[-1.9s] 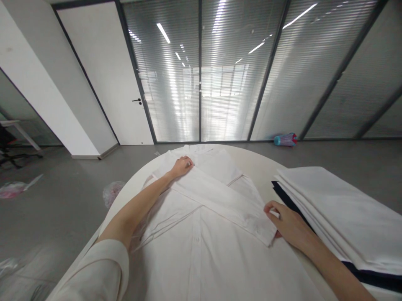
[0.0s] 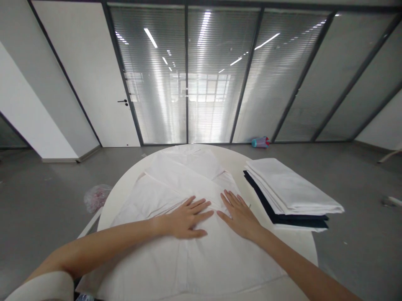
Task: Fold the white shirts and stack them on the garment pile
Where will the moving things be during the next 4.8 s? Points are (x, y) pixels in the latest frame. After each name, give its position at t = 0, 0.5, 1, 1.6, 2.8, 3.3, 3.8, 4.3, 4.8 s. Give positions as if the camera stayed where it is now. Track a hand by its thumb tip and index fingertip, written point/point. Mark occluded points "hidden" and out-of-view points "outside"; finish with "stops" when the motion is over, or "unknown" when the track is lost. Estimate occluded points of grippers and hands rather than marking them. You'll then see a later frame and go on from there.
white button-up shirt: (187, 212) (187, 212) (189, 204) (190, 207) stops
left hand: (206, 237)/(216, 214) (182, 149)/(181, 150) (181, 145)/(181, 146) (173, 160)/(179, 159) (182, 159)/(184, 154) (184, 159)/(186, 156) (197, 165)/(198, 161) (179, 155)/(181, 155) (170, 159)/(171, 158)
right hand: (217, 213)/(221, 195) (222, 222)/(222, 201) (217, 207)/(216, 196) (200, 152)/(202, 150) (185, 158)/(189, 153) (198, 155)/(197, 153) (203, 157)/(202, 157) (201, 157)/(199, 156) (185, 163)/(184, 161)

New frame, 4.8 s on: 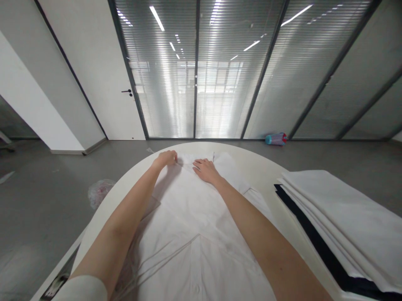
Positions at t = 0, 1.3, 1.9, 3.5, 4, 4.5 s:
white button-up shirt: (197, 227) hidden (189, 258) (183, 241) (182, 239) (167, 253)
left hand: (176, 161)/(177, 159) outside outside unknown

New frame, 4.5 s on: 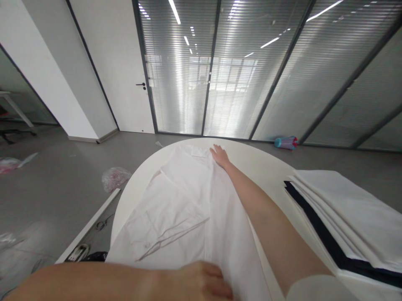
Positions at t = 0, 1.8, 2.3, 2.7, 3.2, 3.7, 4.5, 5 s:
white button-up shirt: (196, 219) (204, 214) (204, 214) (204, 214) (204, 214) (204, 214) (210, 220) (196, 215)
right hand: (211, 149)/(214, 145) (209, 156)/(219, 150) (212, 149)/(218, 147) (206, 156)/(211, 151) (218, 161)/(224, 154) (218, 160)/(224, 154) (198, 152)/(201, 152) (184, 153)/(185, 152)

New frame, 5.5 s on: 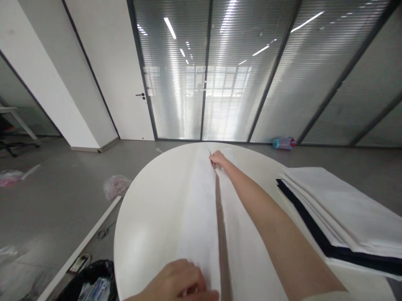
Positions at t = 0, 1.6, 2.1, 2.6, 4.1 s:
white button-up shirt: (219, 219) (226, 214) (229, 211) stops
right hand: (210, 159)/(209, 162) (214, 162)/(215, 165) (212, 164)/(215, 167) (212, 166)/(215, 165) (233, 255)/(246, 260)

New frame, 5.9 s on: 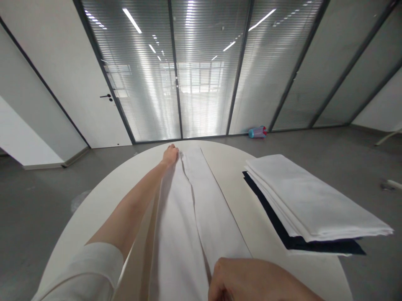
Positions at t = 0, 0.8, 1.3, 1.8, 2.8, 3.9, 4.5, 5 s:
left hand: (176, 151)/(179, 152) (182, 156)/(185, 152) (188, 160)/(186, 153) (188, 159)/(188, 155) (191, 157)/(189, 154) (198, 179)/(190, 180) (225, 219)/(229, 200) (220, 183)/(219, 169)

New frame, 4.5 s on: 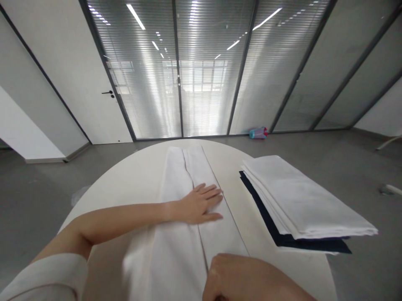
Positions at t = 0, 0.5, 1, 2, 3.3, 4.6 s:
left hand: (219, 215)/(224, 198) (216, 181)/(216, 168) (210, 165)/(206, 159) (209, 147)/(203, 147) (183, 208)/(192, 193) outside
right hand: outside outside outside outside (194, 238)/(187, 230) (209, 263)/(199, 256)

